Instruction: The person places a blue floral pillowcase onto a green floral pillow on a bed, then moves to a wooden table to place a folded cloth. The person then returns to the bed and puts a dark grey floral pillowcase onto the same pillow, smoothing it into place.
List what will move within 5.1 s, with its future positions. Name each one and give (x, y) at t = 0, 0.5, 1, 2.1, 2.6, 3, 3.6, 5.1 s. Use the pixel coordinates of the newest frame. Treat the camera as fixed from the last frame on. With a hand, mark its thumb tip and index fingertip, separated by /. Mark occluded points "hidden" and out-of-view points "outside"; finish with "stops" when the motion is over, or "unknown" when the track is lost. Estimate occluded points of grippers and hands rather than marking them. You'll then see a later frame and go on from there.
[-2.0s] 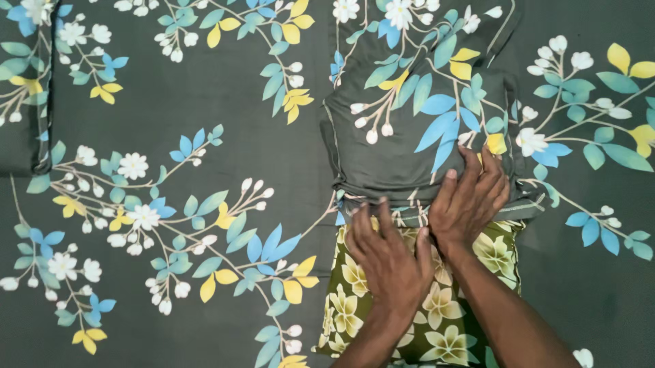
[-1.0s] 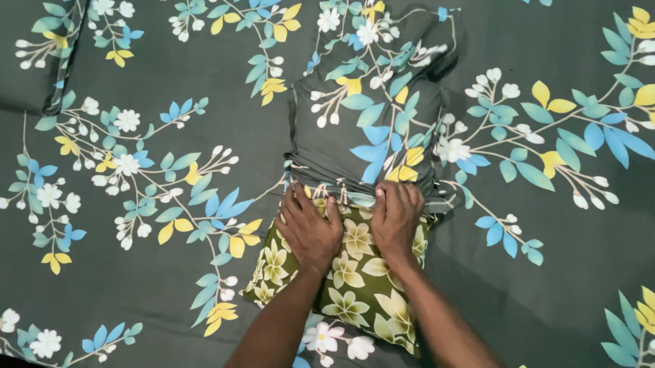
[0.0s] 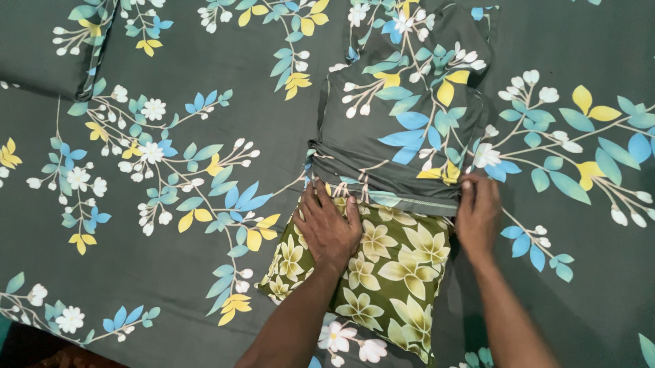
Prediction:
green floral pillow: (368, 261) (367, 262) (372, 259) (365, 262) (369, 260) (361, 260) (348, 254) (336, 250)
dark grey floral pillowcase: (401, 112) (402, 115) (407, 112) (406, 117) (408, 118) (398, 118) (387, 120) (373, 117)
left hand: (351, 199)/(316, 179) (350, 198)/(314, 178) (352, 199)/(317, 180) (351, 200)/(317, 178) (356, 205)/(320, 177) (354, 207)/(318, 177) (333, 195)/(319, 186) (303, 155)/(309, 146)
right hand: (465, 185)/(467, 178) (466, 170)/(465, 159) (445, 175)/(449, 162) (374, 191)/(374, 184) (369, 145)/(365, 139) (361, 182)/(369, 166) (351, 183)/(390, 155) (355, 182)/(389, 151)

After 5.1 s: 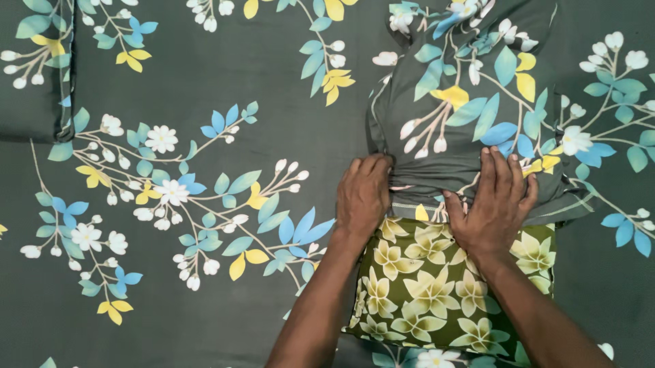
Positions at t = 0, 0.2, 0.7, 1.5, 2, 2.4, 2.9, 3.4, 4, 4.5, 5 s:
green floral pillow: (445, 276) (449, 277) (453, 279) (476, 269) (576, 246) (451, 240) (459, 248) (444, 252) (443, 250) (446, 260) (455, 269)
dark grey floral pillowcase: (471, 118) (467, 116) (471, 124) (482, 118) outside (467, 84) (476, 94) (473, 94) (473, 76) (473, 86) (484, 96)
left hand: (384, 174)/(390, 163) (383, 188)/(391, 178) (419, 226)/(367, 190) (419, 209)/(419, 196) unknown
right hand: (446, 193)/(487, 152) (449, 196)/(485, 155) (442, 200)/(479, 160) (532, 195)/(594, 158) (648, 116)/(554, 93) (557, 222)/(498, 219) (503, 244)/(534, 219) (458, 222)/(475, 213) (454, 212)/(481, 194) (456, 213)/(482, 190) (460, 215)/(484, 195)

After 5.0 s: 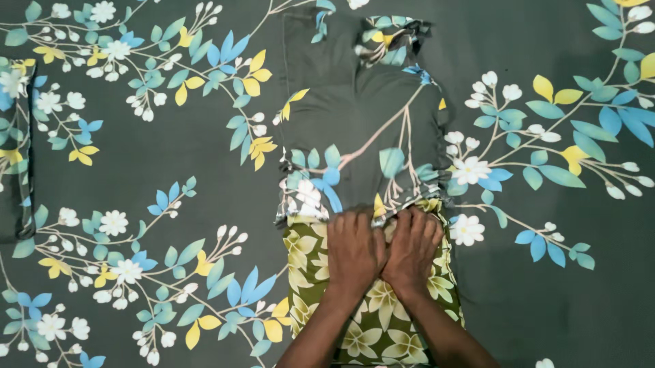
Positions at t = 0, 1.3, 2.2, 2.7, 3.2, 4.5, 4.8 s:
green floral pillow: (379, 281) (394, 264) (380, 275) (378, 274) (375, 269) (367, 263) (366, 277)
dark grey floral pillowcase: (363, 128) (383, 118) (377, 135) (368, 127) (369, 123) (370, 128) (364, 128)
left hand: (377, 229)/(369, 218) (376, 230)/(349, 202) (366, 229)/(337, 208) (368, 235)/(337, 211) (354, 224)/(333, 208) (307, 187)/(308, 181) (314, 225)/(307, 217)
right hand: (380, 230)/(401, 211) (466, 191)/(464, 167) (402, 232)/(395, 212) (395, 222)/(402, 201) (381, 208)/(410, 197) (400, 213)/(421, 202) (402, 214)/(422, 204)

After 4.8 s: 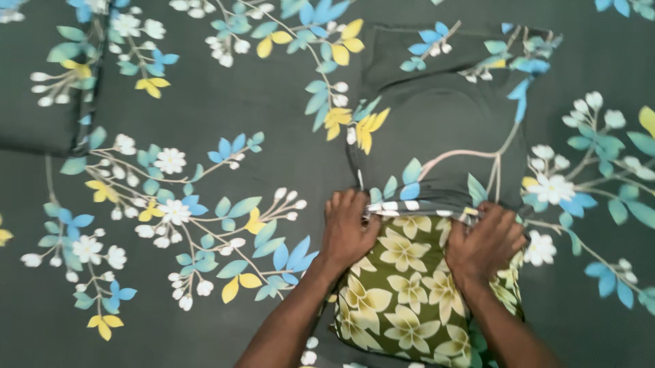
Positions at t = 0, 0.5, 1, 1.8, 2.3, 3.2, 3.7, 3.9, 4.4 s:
green floral pillow: (420, 276) (434, 278) (442, 283) (459, 286) (454, 279) (466, 281) (468, 287) (467, 289) (457, 274)
dark grey floral pillowcase: (445, 123) (451, 126) (444, 125) (455, 132) (463, 131) (486, 129) (480, 136) (489, 138) (471, 118)
left hand: (374, 216)/(366, 207) (434, 210)/(424, 207) (451, 201)/(450, 191) (446, 244)/(407, 222) (443, 238)/(409, 209) (452, 242)/(417, 211) (451, 239)/(415, 210) (453, 237)/(419, 209) (445, 236)/(416, 209)
right hand: (458, 217)/(484, 209) (466, 213)/(489, 209) (479, 209)/(484, 205) (461, 207)/(491, 192) (515, 227)/(526, 197) (557, 212)/(570, 178) (532, 251)/(539, 226) (510, 251)/(533, 226) (468, 191)/(493, 162)

